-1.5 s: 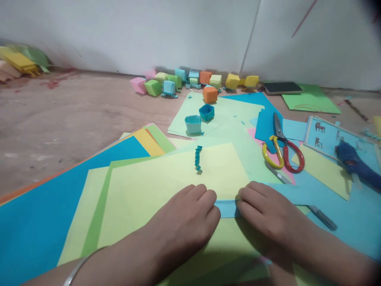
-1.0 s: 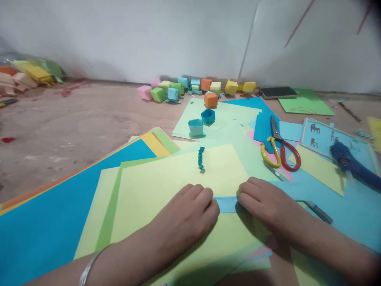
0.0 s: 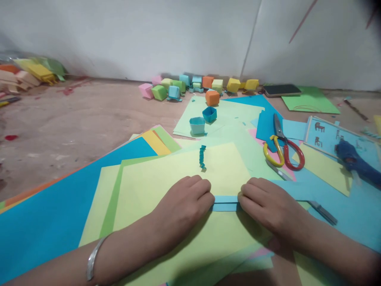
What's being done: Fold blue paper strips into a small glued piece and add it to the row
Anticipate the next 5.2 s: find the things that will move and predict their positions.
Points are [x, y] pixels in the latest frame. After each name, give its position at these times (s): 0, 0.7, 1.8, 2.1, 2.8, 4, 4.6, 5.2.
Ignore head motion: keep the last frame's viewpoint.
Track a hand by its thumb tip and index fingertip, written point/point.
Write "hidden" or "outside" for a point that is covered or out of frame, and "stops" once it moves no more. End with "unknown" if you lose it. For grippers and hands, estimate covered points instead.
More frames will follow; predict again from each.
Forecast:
light blue paper strip: [226, 203] [225, 204] [228, 203] [233, 203] [226, 204] [230, 207] [232, 211] [233, 212]
left hand: [208, 195]/[209, 203] [209, 200]/[208, 206] [207, 211]/[213, 210] [209, 209]/[212, 210] [198, 210]/[199, 215] [210, 200]/[210, 205] [208, 204]/[208, 212] [203, 223]/[206, 228]
right hand: [244, 199]/[247, 212] [243, 207]/[246, 218] [250, 217]/[233, 203] [261, 221]/[251, 212] [259, 212]/[240, 192] [249, 195]/[250, 202] [259, 199]/[258, 213] [251, 210]/[258, 227]

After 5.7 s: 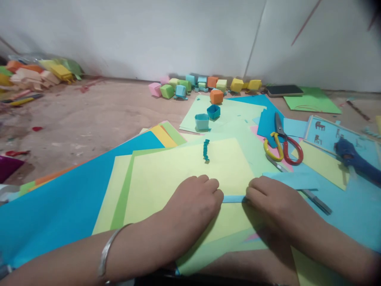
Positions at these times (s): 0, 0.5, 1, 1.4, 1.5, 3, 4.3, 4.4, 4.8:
light blue paper strip: [234, 199] [234, 191] [238, 189] [236, 193] [234, 193] [221, 164] [221, 208] [221, 206] [220, 174]
left hand: [208, 200]/[208, 208] [206, 185]/[207, 195] [214, 188]/[216, 192] [216, 192]/[217, 199] [217, 195]/[219, 204] [230, 168]/[224, 183] [231, 179]/[222, 192] [231, 180]/[222, 177] [221, 166]/[222, 164]
right hand: [257, 194]/[256, 207] [267, 190]/[263, 201] [265, 185]/[254, 193] [250, 191]/[247, 201] [244, 195]/[241, 202] [244, 175]/[241, 177] [233, 231]/[215, 220] [232, 230]/[216, 221] [229, 180]/[230, 184]

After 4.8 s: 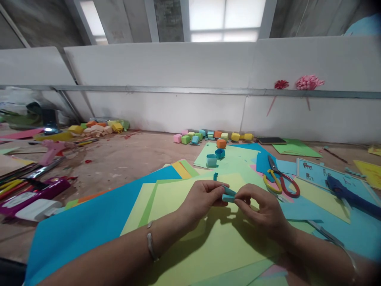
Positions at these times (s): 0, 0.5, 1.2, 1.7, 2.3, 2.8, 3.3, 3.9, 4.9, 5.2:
light blue paper strip: [229, 195] [229, 194] [233, 190] [234, 190] [229, 192] [228, 189] [228, 189] [227, 183] [233, 189] [238, 196]
slim metal craft knife: hidden hidden hidden hidden hidden [306, 214] [299, 213] [278, 183] [256, 192] [253, 193]
left hand: [230, 188]/[230, 188] [235, 201]/[237, 194] [230, 188]/[229, 184] [227, 189]/[229, 187] [223, 195]/[223, 203] [225, 193]/[224, 202] [227, 193]/[224, 203] [225, 190]/[228, 191] [236, 196]/[235, 202] [246, 202]/[237, 211]
right hand: [237, 199]/[238, 202] [238, 194]/[238, 198] [238, 194]/[237, 192] [239, 194]/[239, 194] [243, 193]/[241, 191] [304, 213]/[305, 210] [298, 204]/[297, 206] [275, 186]/[273, 182] [266, 194]/[256, 185] [258, 195]/[252, 185]

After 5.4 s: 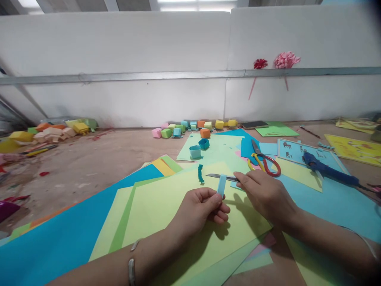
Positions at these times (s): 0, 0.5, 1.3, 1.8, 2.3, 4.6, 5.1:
light blue paper strip: [221, 186] [219, 181] [210, 176] [227, 190] [232, 199] [211, 177] [213, 180]
slim metal craft knife: [235, 180] [235, 178] [234, 183] [250, 185] [268, 187] stops
left hand: [230, 193]/[224, 203] [225, 186]/[221, 196] [216, 180]/[214, 189] [216, 196]/[222, 201] [220, 204]/[223, 216] [209, 184]/[208, 188] [206, 184]/[208, 183]
right hand: [241, 181]/[235, 173] [241, 181]/[234, 174] [239, 182]/[234, 181] [243, 189]/[235, 180] [239, 192]/[240, 201] unknown

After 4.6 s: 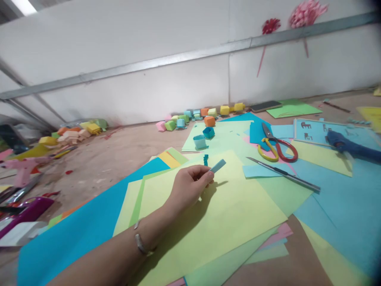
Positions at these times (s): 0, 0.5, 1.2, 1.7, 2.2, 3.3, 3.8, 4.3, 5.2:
light blue paper strip: [217, 167] [219, 169] [220, 171] [220, 174] [220, 174] [212, 162] [218, 167] stops
slim metal craft knife: [282, 173] [282, 173] [282, 173] [282, 173] [282, 173] [249, 154] [233, 178] stops
left hand: [215, 174]/[214, 178] [212, 174]/[215, 173] [212, 174]/[218, 175] [213, 178]/[221, 179] [213, 178]/[219, 180] [213, 167]/[213, 169] [216, 174]/[220, 171] stops

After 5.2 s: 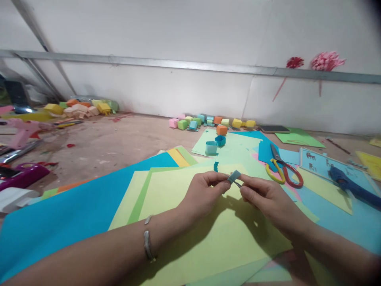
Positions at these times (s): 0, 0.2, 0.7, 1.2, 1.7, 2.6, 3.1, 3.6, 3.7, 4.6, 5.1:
light blue paper strip: [234, 177] [233, 177] [234, 177] [234, 177] [234, 177] [229, 185] [233, 195] [234, 194] [236, 195] [227, 181] [233, 183]
slim metal craft knife: [245, 191] [246, 191] [245, 191] [245, 191] [244, 191] [245, 192] [258, 200] [257, 203] [257, 203] [248, 198] [249, 197]
left hand: [231, 183]/[235, 181] [231, 183]/[235, 181] [231, 183]/[235, 181] [230, 183]/[235, 183] [229, 183]/[235, 182] [236, 182]/[235, 185] [238, 193]/[230, 178] [236, 199]/[237, 201] [235, 200]/[237, 202] [235, 188]/[228, 182] [232, 189]/[231, 186]
right hand: [239, 187]/[229, 176] [238, 186]/[228, 176] [239, 186]/[229, 177] [239, 186]/[229, 178] [239, 187]/[228, 178] [248, 187]/[228, 176] [240, 187]/[240, 200] [242, 192]/[241, 205] [242, 193]/[243, 207] [238, 192]/[240, 195] [238, 189]/[237, 189]

